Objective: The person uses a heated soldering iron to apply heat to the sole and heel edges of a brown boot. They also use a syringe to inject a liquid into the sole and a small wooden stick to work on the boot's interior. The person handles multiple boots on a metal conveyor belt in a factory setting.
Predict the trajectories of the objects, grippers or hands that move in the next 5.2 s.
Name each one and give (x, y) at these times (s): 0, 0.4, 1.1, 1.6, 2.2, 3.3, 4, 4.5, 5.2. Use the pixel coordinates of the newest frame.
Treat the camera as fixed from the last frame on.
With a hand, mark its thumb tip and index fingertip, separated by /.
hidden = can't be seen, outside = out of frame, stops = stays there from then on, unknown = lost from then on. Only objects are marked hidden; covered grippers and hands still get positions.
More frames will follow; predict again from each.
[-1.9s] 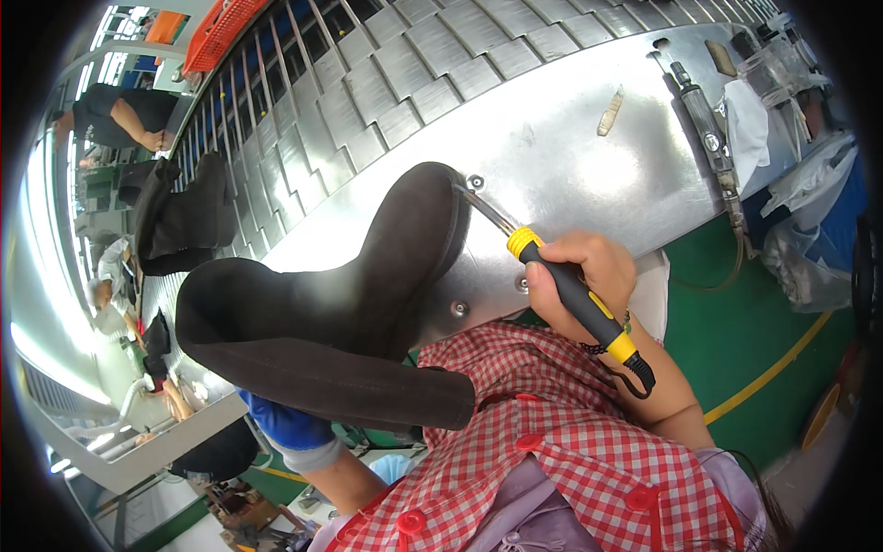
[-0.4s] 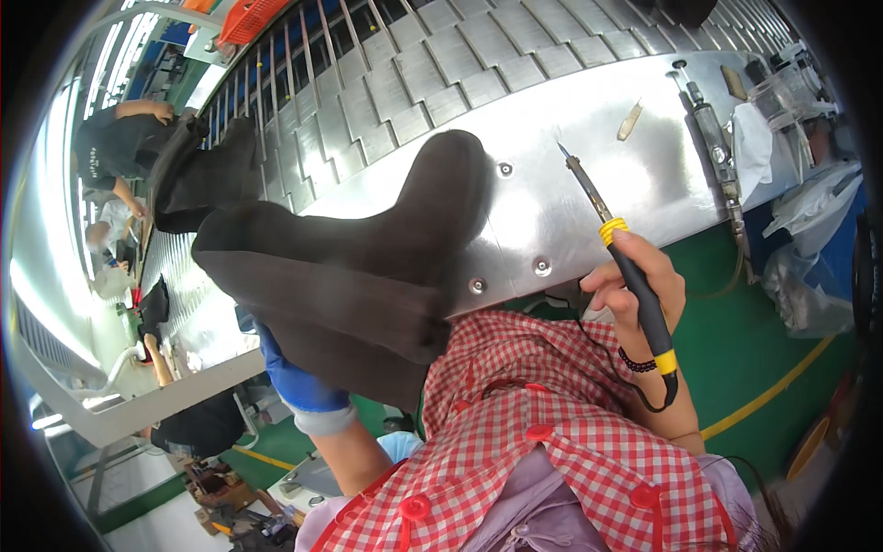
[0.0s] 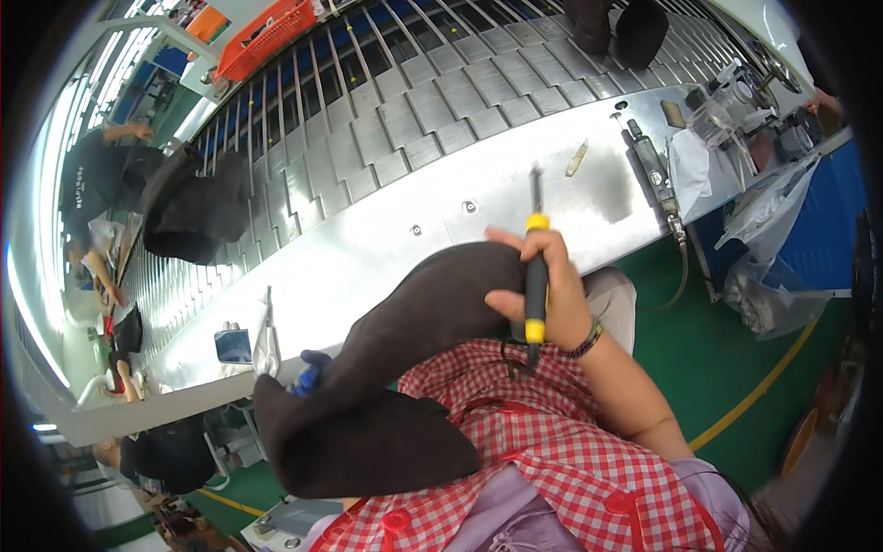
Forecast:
black and yellow soldering iron: (537, 255) (529, 321) (536, 357) (482, 217) (526, 186) (273, 269) (295, 217) (294, 210) (291, 217)
dark brown suede boot: (379, 352) (375, 387) (371, 408) (348, 334) (410, 334) (416, 340) (404, 317) stops
small blade with wooden-colored handle: (577, 159) (577, 159) (577, 159) (577, 159) (577, 159) (577, 159) (591, 174) (549, 195) (463, 224)
left hand: (314, 374)/(295, 351) (318, 390)/(307, 366) (325, 403)/(327, 379) (319, 402)/(340, 380) (400, 431)/(399, 386) (331, 313)/(333, 294) (327, 263)/(326, 254) (324, 257)/(328, 250) (324, 265)/(328, 255)
right hand: (488, 300)/(530, 257) (464, 394)/(514, 338) (472, 425)/(516, 381) (441, 275)/(472, 218) (485, 208)/(510, 183) (512, 259)/(499, 227) (584, 173)/(585, 167) (561, 200)/(556, 190) (470, 232)/(472, 222)

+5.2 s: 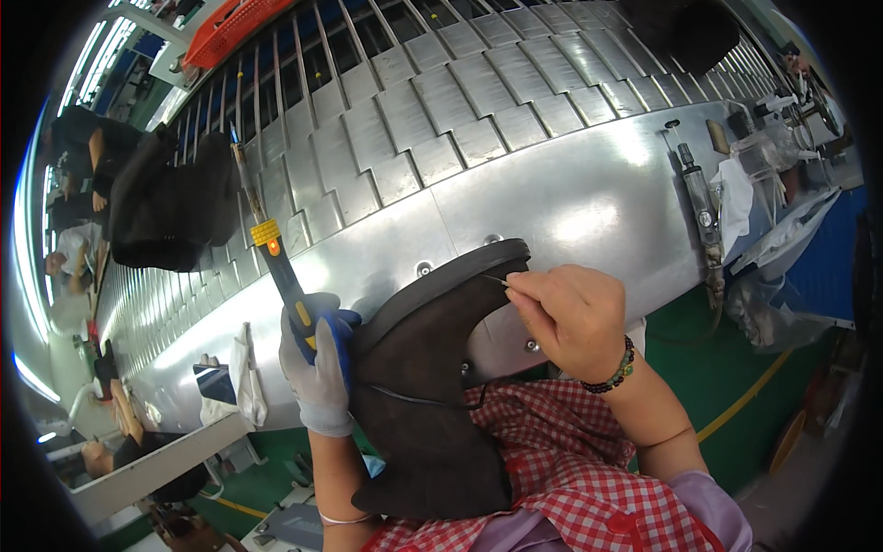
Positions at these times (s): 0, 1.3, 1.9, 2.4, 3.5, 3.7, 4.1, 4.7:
black and yellow soldering iron: (273, 253) (266, 256) (263, 257) (261, 258) (258, 264) stops
dark brown suede boot: (414, 379) (408, 385) (403, 388) stops
small blade with wooden-colored handle: (506, 283) (501, 287) (495, 290) (494, 294) (512, 312) (509, 316) (480, 330) (506, 318)
left hand: (319, 315)/(323, 299) (312, 320)/(317, 302) (309, 322)/(313, 304) (307, 321)/(311, 304) (307, 322)/(313, 307) stops
right hand: (514, 292)/(518, 283) (512, 298)/(515, 289) (503, 301)/(506, 292) (505, 304)/(508, 296) (509, 323)/(516, 308) (501, 327)/(513, 311) (471, 341)/(482, 324) (506, 328)/(514, 314)

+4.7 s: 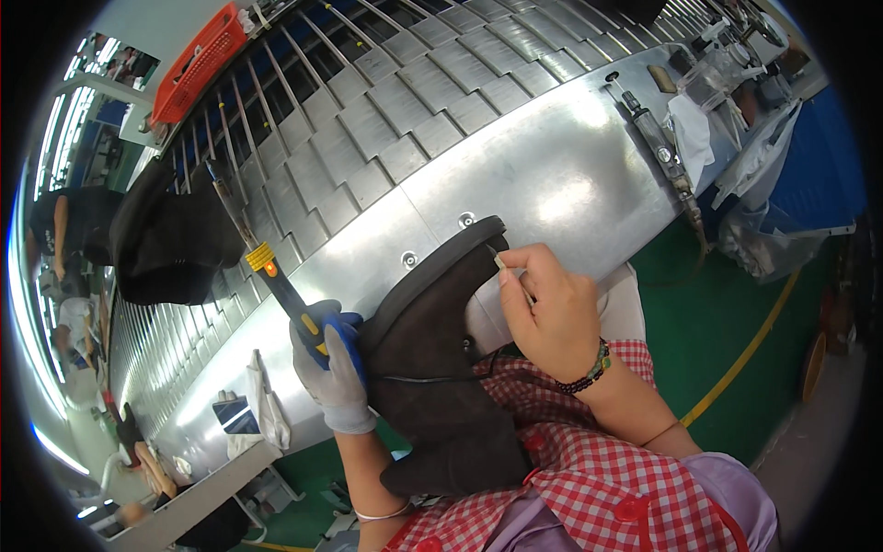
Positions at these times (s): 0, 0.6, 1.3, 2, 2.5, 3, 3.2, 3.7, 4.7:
black and yellow soldering iron: (270, 270) (268, 274) (276, 277) (288, 307) (357, 339) (676, 332) (699, 347) (686, 356) (686, 307)
dark brown suede boot: (421, 366) (420, 366) (424, 369) (429, 415) (432, 463) (439, 391) (434, 394) (296, 253) outside
small blade with wooden-colored handle: (504, 266) (507, 266) (568, 216) (577, 206) stops
left hand: (324, 319)/(326, 305) (325, 321)/(325, 308) (328, 323)/(325, 307) (341, 350)/(333, 323) (395, 398)/(350, 356) (415, 457)/(420, 436) (423, 477)/(430, 448) (145, 329)/(139, 263) outside
right hand: (505, 273)/(510, 260) (513, 275)/(515, 261) (564, 225)/(570, 208) (450, 371)/(398, 387) (395, 393)/(336, 404) (598, 390)/(627, 409) (630, 396)/(659, 415) (642, 400)/(671, 411) (677, 350)/(669, 345)

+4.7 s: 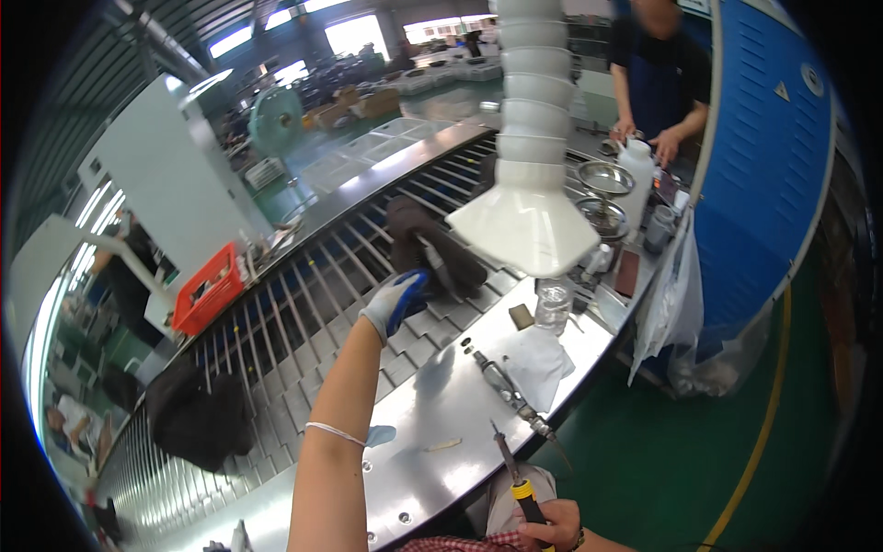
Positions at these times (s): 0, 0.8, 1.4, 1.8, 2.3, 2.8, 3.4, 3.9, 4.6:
black and yellow soldering iron: (526, 500) (396, 481) (411, 469) (424, 459) (402, 475) (393, 481) (395, 484) (392, 483) (379, 484)
dark brown suede boot: (186, 417) (180, 419) (180, 422) (146, 422) (171, 464) stops
dark brown suede boot: (229, 414) (229, 414) (229, 414) (229, 414) (221, 402) (229, 401) (235, 401) (229, 404) (174, 396)
left hand: (415, 275)/(418, 270) (198, 425)/(196, 434) (163, 392)/(161, 391) (160, 439)/(157, 442) (174, 388)/(199, 381) (162, 364)/(170, 357) (178, 382)/(186, 379) (182, 405)/(177, 406) (107, 378)/(109, 368)
right hand: (516, 531)/(516, 528) (410, 508)/(399, 508) (419, 501)/(411, 499) (431, 489)/(424, 485) (410, 505)/(401, 502) (402, 512)/(393, 508) (404, 517)/(393, 512) (403, 516)/(392, 512) (390, 513)/(380, 509)

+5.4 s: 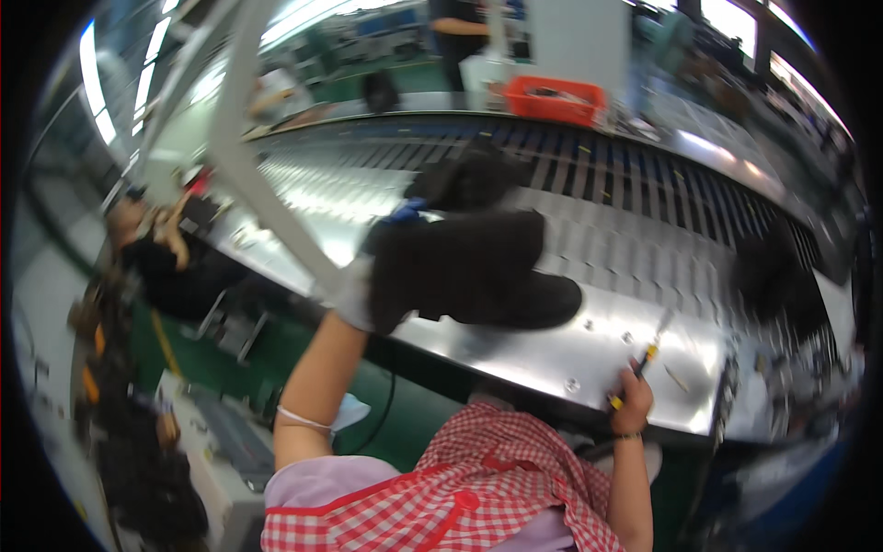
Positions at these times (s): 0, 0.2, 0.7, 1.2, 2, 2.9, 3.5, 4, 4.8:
black and yellow soldering iron: (640, 367) (652, 356) (651, 355) (642, 363) (632, 366) (683, 396) (654, 397) (629, 379) (625, 387)
dark brown suede boot: (469, 269) (469, 321) (488, 322) (473, 285) (466, 277) (479, 329) (482, 319) stops
left hand: (392, 247)/(414, 210) (412, 318)/(416, 273) (455, 356)/(458, 343) (421, 276)/(425, 259) (456, 252)/(452, 225) (457, 292)/(458, 247) (458, 281)/(459, 237) (457, 278)/(458, 234) (450, 277)/(451, 231)
right hand: (622, 386)/(622, 374) (627, 381)/(630, 368) (629, 379)/(630, 366) (618, 387)/(621, 376) (612, 387)/(618, 377) (663, 446)/(681, 408) (676, 410)/(666, 401) (652, 380)/(642, 382) (644, 389)/(637, 391)

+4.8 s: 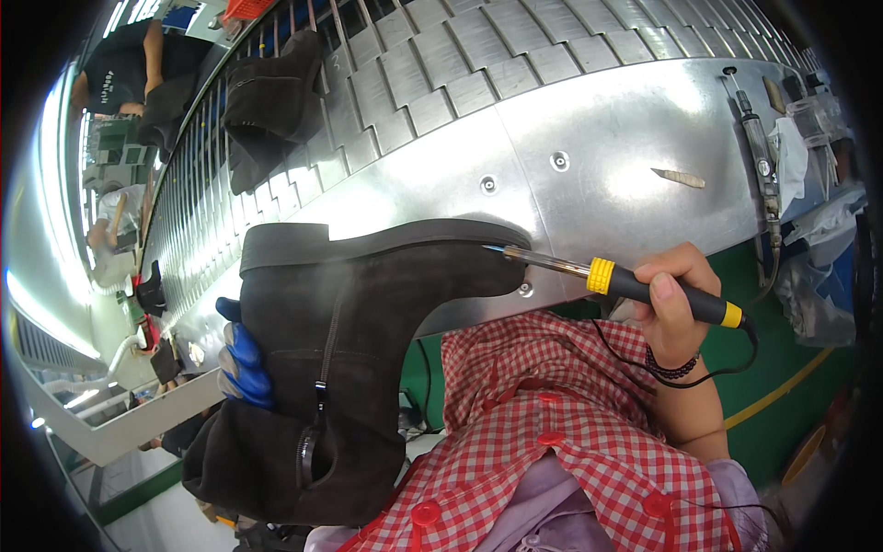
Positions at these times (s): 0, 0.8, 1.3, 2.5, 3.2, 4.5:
black and yellow soldering iron: (620, 282) (599, 280) (636, 291) (626, 325) (576, 277) (666, 394)
dark brown suede boot: (331, 352) (331, 358) (326, 349) (314, 330) (313, 287) (229, 292)
left hand: (262, 362)/(225, 292) (254, 368)/(216, 298) (257, 374)/(218, 306) (245, 377)/(203, 307) (222, 358)/(182, 290) (134, 386)/(124, 327)
right hand: (653, 276)/(643, 274) (635, 276)/(623, 273) (674, 288)/(659, 286) (644, 332)/(641, 322) (577, 292)/(578, 272) (668, 416)/(677, 404)

